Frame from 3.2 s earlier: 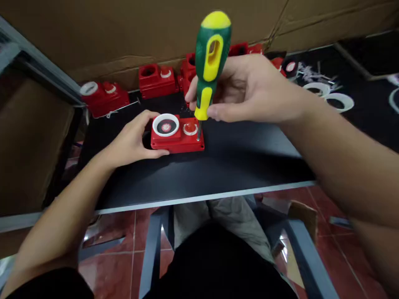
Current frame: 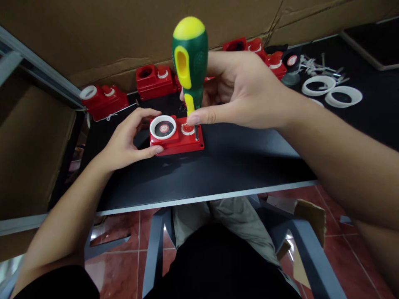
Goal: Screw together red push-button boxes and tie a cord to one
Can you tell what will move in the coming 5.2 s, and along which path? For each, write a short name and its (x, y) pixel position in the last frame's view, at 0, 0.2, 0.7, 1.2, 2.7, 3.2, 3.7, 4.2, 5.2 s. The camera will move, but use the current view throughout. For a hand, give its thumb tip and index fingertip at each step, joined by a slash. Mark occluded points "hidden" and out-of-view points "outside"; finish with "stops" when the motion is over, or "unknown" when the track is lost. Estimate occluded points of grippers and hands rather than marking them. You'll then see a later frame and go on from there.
green and yellow screwdriver: (191, 76) (191, 78) (196, 76) (202, 77) (208, 91) (205, 90) (203, 86) (206, 80) (197, 84)
left hand: (166, 153)/(161, 117) (167, 154)/(163, 120) (167, 157)/(163, 122) (167, 155)/(162, 122) (167, 153)/(163, 121) (169, 161)/(164, 127) (169, 157)/(162, 128) (167, 157)/(162, 121) (167, 156)/(165, 126)
right hand: (183, 132)/(195, 101) (193, 133)/(186, 107) (192, 139)/(188, 116) (183, 138)/(181, 116) (183, 146)/(184, 138) (204, 152)/(188, 135) (194, 151)/(186, 126) (190, 139)/(179, 114) (187, 144)/(188, 115)

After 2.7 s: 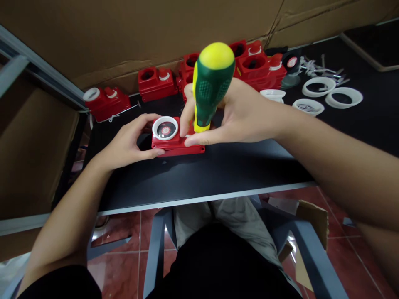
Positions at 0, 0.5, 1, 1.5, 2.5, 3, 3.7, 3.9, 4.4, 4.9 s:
green and yellow screwdriver: (209, 94) (206, 93) (204, 89) (207, 83) (198, 87) (202, 86) (202, 84) (203, 85) (206, 87) (212, 83)
right hand: (185, 147)/(185, 139) (205, 153)/(190, 136) (195, 151)/(188, 128) (192, 140)/(180, 115) (188, 144)/(189, 117) (189, 151)/(178, 122) (197, 146)/(183, 120) (194, 148)/(174, 114) (190, 154)/(177, 119) (195, 152)/(183, 120)

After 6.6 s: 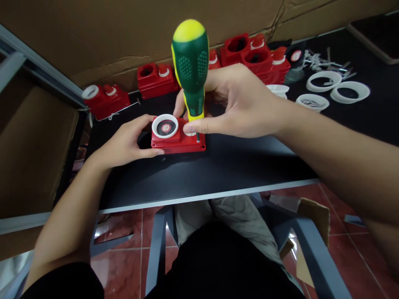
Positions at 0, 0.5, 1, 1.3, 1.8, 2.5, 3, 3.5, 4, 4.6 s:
green and yellow screwdriver: (193, 78) (190, 65) (211, 64) (216, 67) hidden hidden hidden (231, 78) (211, 110) (230, 122)
right hand: (180, 137)/(176, 121) (178, 119)/(188, 107) (184, 125)/(186, 108) (199, 76)/(188, 69) (192, 47)/(177, 61) (162, 66)/(217, 51) (172, 50)/(212, 46) (194, 55)/(214, 72) (203, 116)/(209, 106) (306, 96)/(312, 92)

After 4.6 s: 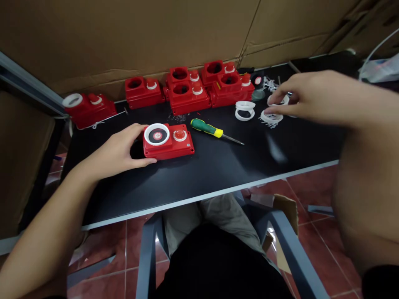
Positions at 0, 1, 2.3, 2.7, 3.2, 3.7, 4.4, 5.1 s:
white plastic ring: (272, 116) (283, 136) (295, 121) stops
small silver screw: hidden hidden (268, 149) (287, 124) (201, 105) (194, 141) (196, 145) (190, 126)
left hand: (160, 158)/(155, 135) (161, 158)/(156, 135) (162, 160)/(158, 136) (162, 160)/(158, 136) (161, 163)/(156, 137) (161, 158)/(153, 137) (156, 158)/(152, 138) (167, 163)/(161, 140)
right hand: (269, 111)/(272, 108) (274, 143)/(286, 127) (266, 154)/(266, 150) (289, 130)/(284, 125) (200, 117)/(198, 108) (203, 122)/(201, 123) (200, 143)/(196, 148) (186, 133)/(190, 129)

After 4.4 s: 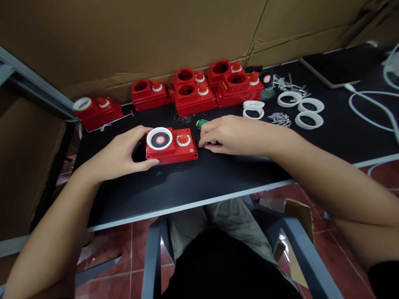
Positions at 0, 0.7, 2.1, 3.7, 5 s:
green and yellow screwdriver: (202, 125) (202, 125) (202, 125) (224, 63) hidden
red push-button box with white dial: (171, 146) (179, 148) (182, 151) (180, 146) (183, 148)
small silver screw: (201, 146) (196, 127) (200, 136) (199, 138) hidden
left hand: (162, 160)/(157, 139) (172, 165)/(166, 142) (175, 170)/(170, 143) (171, 167)/(177, 130) (187, 166)/(181, 137)
right hand: (206, 145)/(201, 150) (192, 134)/(196, 130) (194, 144)/(200, 137) (210, 64)/(214, 63) unknown

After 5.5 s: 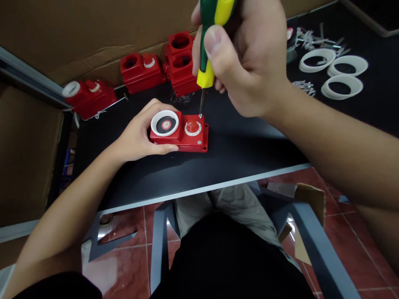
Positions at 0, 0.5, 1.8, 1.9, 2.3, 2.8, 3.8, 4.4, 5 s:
green and yellow screwdriver: hidden hidden (225, 22) (225, 22) (205, 28) (204, 29) (197, 30) (186, 29) (191, 30)

